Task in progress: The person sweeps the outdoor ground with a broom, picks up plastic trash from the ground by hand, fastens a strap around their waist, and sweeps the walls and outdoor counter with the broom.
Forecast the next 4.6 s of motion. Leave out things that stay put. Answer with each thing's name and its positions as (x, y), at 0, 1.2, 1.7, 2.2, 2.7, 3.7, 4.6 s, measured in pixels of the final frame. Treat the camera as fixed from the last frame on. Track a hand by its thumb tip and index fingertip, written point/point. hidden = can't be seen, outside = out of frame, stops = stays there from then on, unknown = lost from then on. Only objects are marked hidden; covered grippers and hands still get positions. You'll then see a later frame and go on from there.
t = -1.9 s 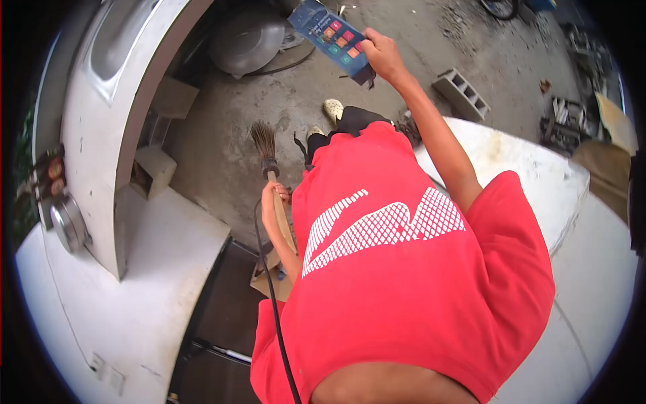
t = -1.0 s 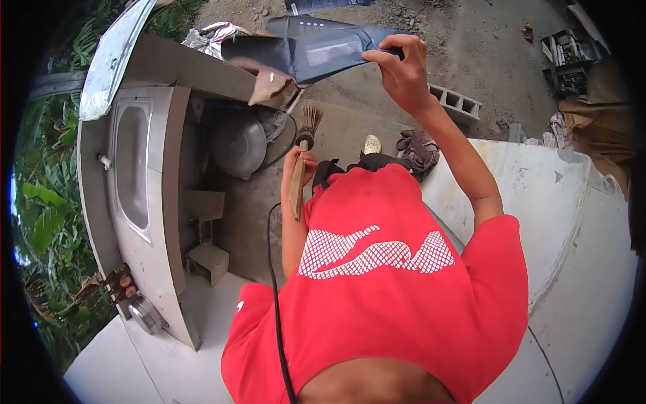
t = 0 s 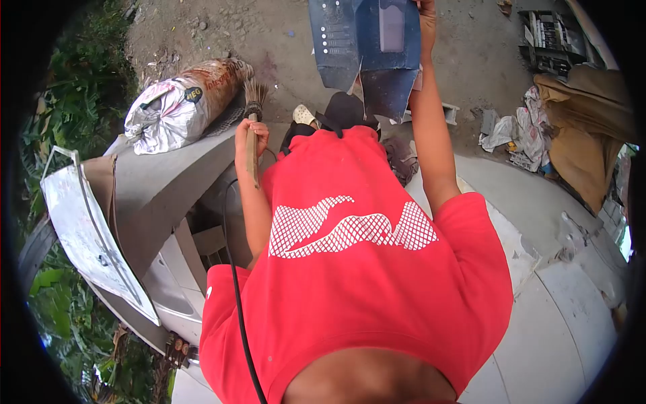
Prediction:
stick broom with wooden handle: (251, 123) (181, 45) (156, 48) (217, 18) (349, 111) (328, 133) (309, 67)
flattened blue cardboard box: (365, 45) outside hidden hidden hidden hidden hidden
left hand: (253, 124)/(250, 128) (184, 40)/(184, 45) (157, 41)/(158, 46) (233, 16)/(232, 22) (345, 114)/(339, 121) (323, 128)/(312, 132) (308, 73)/(305, 75)
right hand: outside outside (127, 30)/(139, 27) (216, 23)/(217, 31) (332, 119)/(331, 121) (305, 154)/(323, 150) (288, 71)/(301, 76)

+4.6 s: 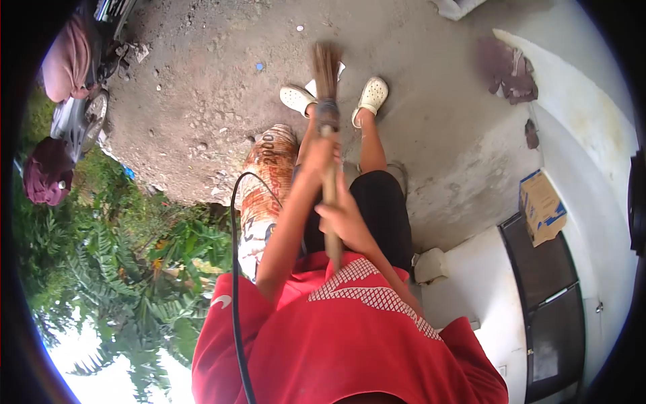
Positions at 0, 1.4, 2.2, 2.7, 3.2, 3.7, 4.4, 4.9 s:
stick broom with wooden handle: (328, 141) (281, 27) outside (199, 23) outside (187, 29) (160, 26) (162, 38)
left hand: (336, 137)/(336, 144) (304, 22)/(303, 26) outside (216, 20)/(213, 22) outside (197, 20)/(197, 21) (165, 15)/(166, 15) (167, 24)/(164, 26)
right hand: (322, 210)/(338, 172) (307, 57)/(322, 39) outside (195, 52)/(215, 37) outside (176, 25)/(189, 28) (147, 28)/(172, 15) (157, 35)/(179, 27)

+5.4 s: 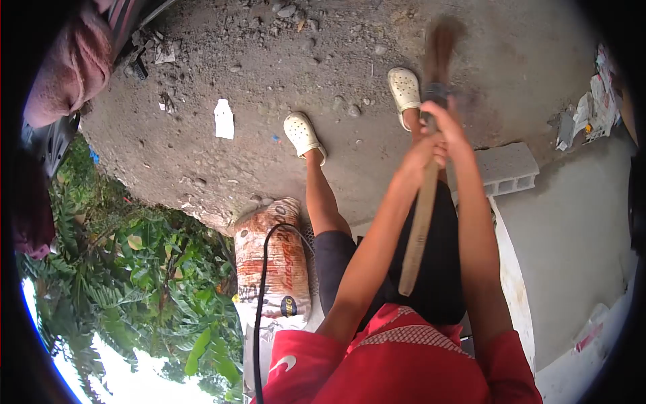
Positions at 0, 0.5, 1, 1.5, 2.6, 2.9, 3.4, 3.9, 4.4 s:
stick broom with wooden handle: (431, 146) (323, 168) (213, 191) (342, 203) (269, 255) (380, 247) (206, 243) (176, 190) (162, 178)
white paper scrap: (224, 119) (224, 119) (224, 119) (224, 119) (222, 150) (199, 187) (137, 238) (133, 191) (133, 191)
left hand: (430, 140)/(425, 140) (338, 177)/(339, 182) (215, 175)/(218, 182) (342, 197)/(339, 200) (276, 250)/(277, 253) (380, 248)/(375, 250) (207, 241)/(209, 246) (169, 195)/(169, 196) (148, 188)/(149, 192)
right hand: (406, 106)/(419, 100) (298, 156)/(321, 121) (198, 181)/(209, 145) (325, 176)/(345, 162) (246, 230)/(251, 210) (372, 204)/(382, 195) (186, 241)/(186, 210) (167, 168)/(170, 142) (149, 149)/(167, 112)

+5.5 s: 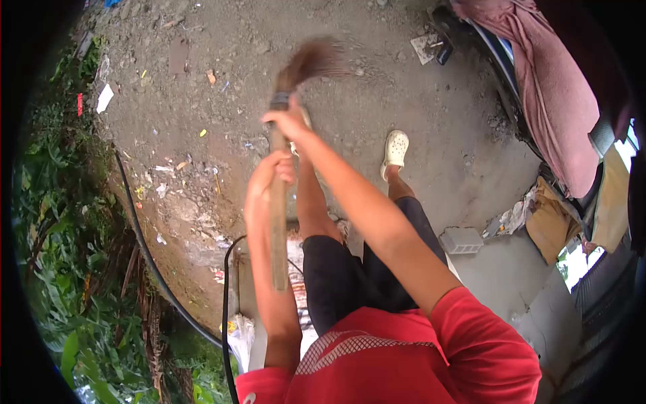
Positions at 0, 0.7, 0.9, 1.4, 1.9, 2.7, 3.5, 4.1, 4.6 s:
stick broom with wooden handle: (279, 157) (268, 57) (140, 62) (158, 105) (72, 123) (66, 149) (102, 138) (112, 184) (154, 154)
left hand: (295, 152)/(290, 155) (275, 50)/(273, 58) (154, 50)/(158, 53) (149, 110)/(145, 118) (70, 133)/(72, 131) (66, 156)/(66, 157) (102, 172)/(102, 174) (119, 186)/(114, 192) (155, 151)/(158, 167)
right hand: (272, 119)/(295, 98) (265, 21)/(276, 20) (113, 57)/(136, 37) (157, 74)/(178, 58) (67, 113)/(84, 80) (60, 142)/(73, 111) (96, 134)/(121, 97) (98, 172)/(112, 137) (155, 159)/(180, 154)

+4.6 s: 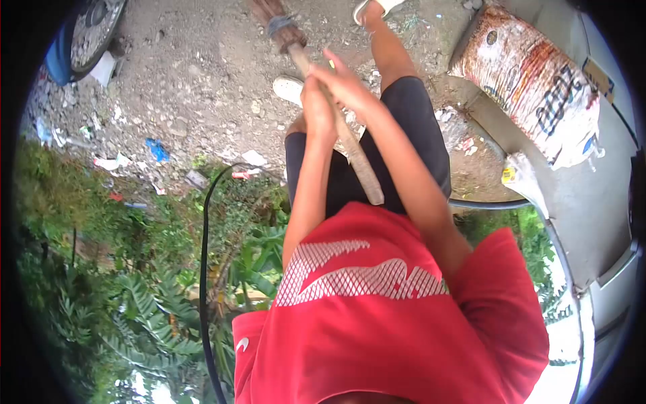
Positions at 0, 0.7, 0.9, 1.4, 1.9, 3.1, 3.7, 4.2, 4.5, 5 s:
stick broom with wooden handle: (311, 79) (363, 136) (365, 185) (342, 168) (355, 158) (361, 214) (372, 201) (420, 170) (408, 198) (416, 176)
left hand: (308, 75)/(327, 82) (356, 137)/(347, 139) (363, 178)/(356, 188) (333, 166)/(329, 171) (336, 147)/(333, 157) (357, 209)/(350, 210) (368, 198)/(363, 197) (417, 165)/(414, 164) (404, 198)/(401, 195) (412, 173)/(409, 172)
right hand: (314, 73)/(328, 58) (366, 176)/(365, 166) (366, 204)/(366, 198) (352, 211)/(346, 199) (359, 210)/(353, 196) (364, 231)/(357, 226) (374, 209)/(367, 206) (419, 181)/(414, 176) (418, 198)/(408, 197) (420, 185)/(413, 181)

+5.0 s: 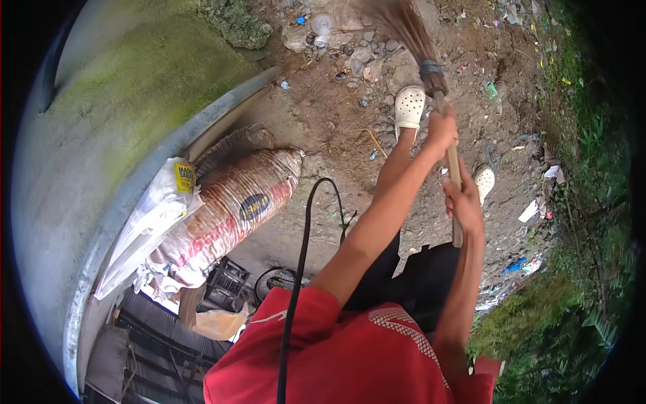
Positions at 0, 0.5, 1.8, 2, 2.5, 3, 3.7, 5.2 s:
stick broom with wooden handle: (442, 111) (377, 117) (428, 178) (512, 176) (521, 225) (561, 234) (522, 257) (518, 298)
left hand: (446, 106)/(449, 119) (380, 102)/(385, 116) (430, 159)/(433, 174) (505, 157)/(507, 170) (523, 215)/(518, 224) (561, 224)/(558, 228) (523, 242)/(517, 245) (534, 286)/(528, 290)
right hand: (440, 181)/(452, 157) (393, 170)/(398, 148) (452, 235)/(444, 209) (528, 223)/(523, 202) (509, 292)/(519, 253) (555, 266)/(558, 249) (518, 289)/(517, 276) (497, 313)/(503, 305)

